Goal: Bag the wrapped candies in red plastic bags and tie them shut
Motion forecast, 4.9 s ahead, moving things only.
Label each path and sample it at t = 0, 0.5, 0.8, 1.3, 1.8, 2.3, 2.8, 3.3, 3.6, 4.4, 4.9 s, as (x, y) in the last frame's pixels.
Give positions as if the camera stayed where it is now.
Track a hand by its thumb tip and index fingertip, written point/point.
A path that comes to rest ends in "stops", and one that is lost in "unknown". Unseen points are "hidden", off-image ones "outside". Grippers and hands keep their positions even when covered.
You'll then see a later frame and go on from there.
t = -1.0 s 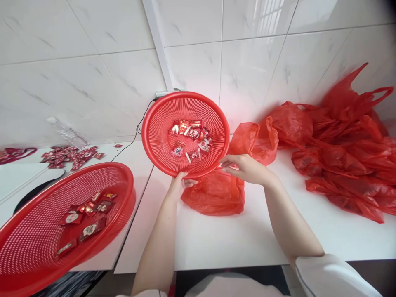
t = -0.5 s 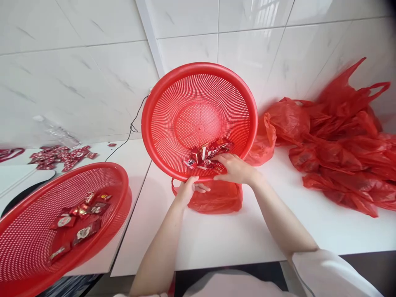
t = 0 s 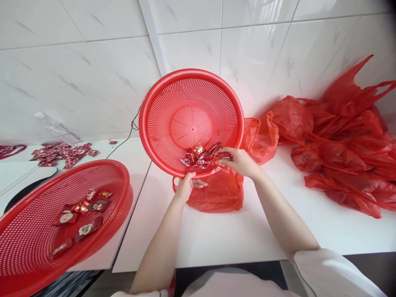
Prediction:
red plastic colander basket: (191, 124) (188, 122) (195, 122) (198, 123) (193, 123) (190, 121) (213, 123) (202, 122) (185, 119) (185, 119) (210, 121)
dark red wrapped candy: hidden hidden hidden hidden hidden hidden hidden (219, 146) (219, 146) (209, 161) hidden
left hand: (196, 173)/(197, 172) (194, 172)/(194, 171) (198, 173)/(199, 172) (200, 174)/(201, 173) (197, 173)/(199, 173) (195, 172)/(197, 172) (202, 178)/(206, 181) (199, 174)/(201, 175) (192, 171)/(194, 172) (191, 171)/(193, 171) (203, 173)/(207, 177)
right hand: (219, 161)/(216, 154) (215, 166)/(211, 162) (210, 173)/(203, 160) (207, 181)/(201, 166) (211, 160)/(207, 157) (213, 162)/(208, 163) (213, 172)/(209, 159) (221, 152)/(218, 149) (218, 154)/(214, 149) (213, 168)/(211, 164) (205, 182)/(200, 159)

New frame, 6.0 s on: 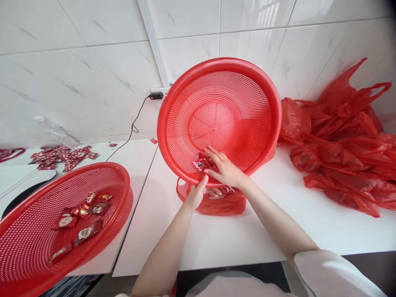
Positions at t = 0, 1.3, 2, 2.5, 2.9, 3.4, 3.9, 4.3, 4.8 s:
red plastic colander basket: (218, 123) (168, 116) (219, 100) (141, 137) (69, 227) (73, 231) (69, 212) stops
red plastic colander basket: (62, 225) (62, 225) (76, 220) (123, 185) (150, 166) (175, 147) (178, 145) stops
red plastic bag: (217, 200) (217, 200) (217, 200) (217, 200) (217, 200) (217, 200) (212, 202) (217, 198) (219, 192)
left hand: (208, 176)/(214, 176) (181, 165)/(191, 174) (153, 173)/(145, 173) unknown
right hand: (206, 171)/(204, 151) (214, 160)/(216, 163) (238, 138)/(233, 141) (220, 159)/(210, 164) (157, 205)/(156, 214) (124, 215)/(126, 223) (206, 191)/(203, 193) (249, 190)/(242, 187) (270, 135)/(267, 141)

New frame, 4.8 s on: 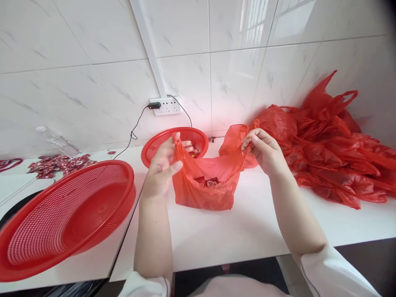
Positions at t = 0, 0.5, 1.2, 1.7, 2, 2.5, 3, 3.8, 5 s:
red plastic bag: (207, 181) (207, 188) (200, 178) (205, 183) (208, 188) (213, 181) (212, 188) (218, 191) (299, 177)
left hand: (182, 162)/(179, 138) (214, 164)/(214, 175) (197, 150)/(207, 149) (210, 179)/(213, 179) (205, 166)/(207, 173) (212, 171)/(216, 168) (214, 173)/(220, 181) (196, 175)/(192, 191) (199, 178)/(201, 174)
right hand: (252, 137)/(252, 142) (214, 155)/(203, 152) (228, 160)/(228, 162) (216, 173)/(205, 154) (211, 173)/(202, 164) (217, 154)/(221, 156) (228, 154)/(230, 154) (250, 159)/(249, 163) (300, 177)/(295, 165)

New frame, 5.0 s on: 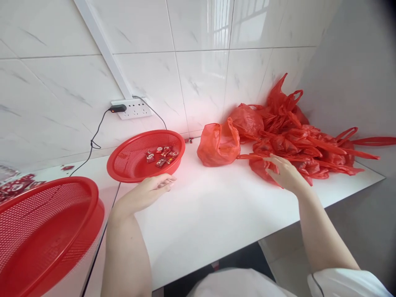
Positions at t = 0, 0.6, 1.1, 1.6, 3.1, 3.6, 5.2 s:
red plastic bag: hidden hidden hidden (199, 142) (182, 198) (179, 200) (178, 213)
red bag of spare bags: (218, 144) (216, 146) (218, 148) (212, 155) stops
left hand: (174, 185)/(177, 180) (167, 180)/(170, 184) (175, 183)/(178, 185) (183, 186)/(186, 182) (178, 196)/(180, 192) (193, 201)/(191, 186) (165, 224)/(169, 192)
right hand: (268, 168)/(263, 158) (228, 141)/(223, 138) (215, 148)/(217, 150) (221, 150)/(215, 144) (206, 175)/(206, 183) (193, 196)/(193, 185) (206, 196)/(206, 200)

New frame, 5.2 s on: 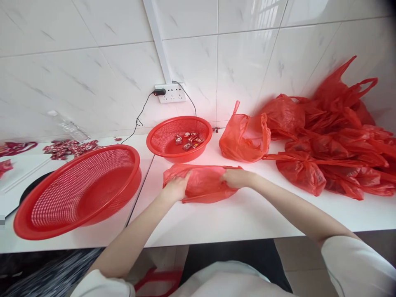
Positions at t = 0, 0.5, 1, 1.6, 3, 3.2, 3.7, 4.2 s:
red plastic colander basket: (179, 138) (179, 138) (179, 138) (178, 137) (200, 127) (199, 126) (194, 126) (188, 124)
red and white wrapped candy: hidden hidden hidden hidden (206, 153) (208, 146) (206, 150) (204, 161)
left hand: (186, 195)/(192, 170) (189, 198)/(191, 180) (203, 194)/(204, 169) (175, 156)/(178, 156) (193, 167)/(193, 164) (192, 167)/(192, 162) (188, 165)/(189, 162) (186, 164)/(190, 161)
right hand: (226, 181)/(226, 184) (221, 184)/(213, 176) (213, 195)/(203, 173) (212, 185)/(206, 173) (209, 151)/(205, 150) (212, 145)/(211, 145) (210, 147)/(211, 151) (208, 156)/(205, 161)

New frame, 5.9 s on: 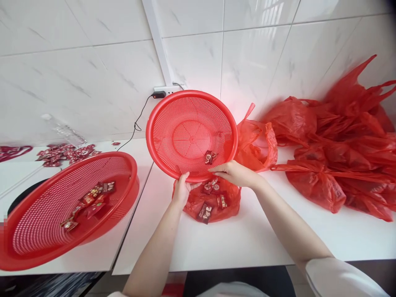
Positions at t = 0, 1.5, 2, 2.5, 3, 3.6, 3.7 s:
dark red wrapped candy: hidden (214, 164) (211, 175) hidden hidden hidden hidden
red and white wrapped candy: hidden hidden hidden (216, 169) (216, 159) (218, 161) (212, 171)

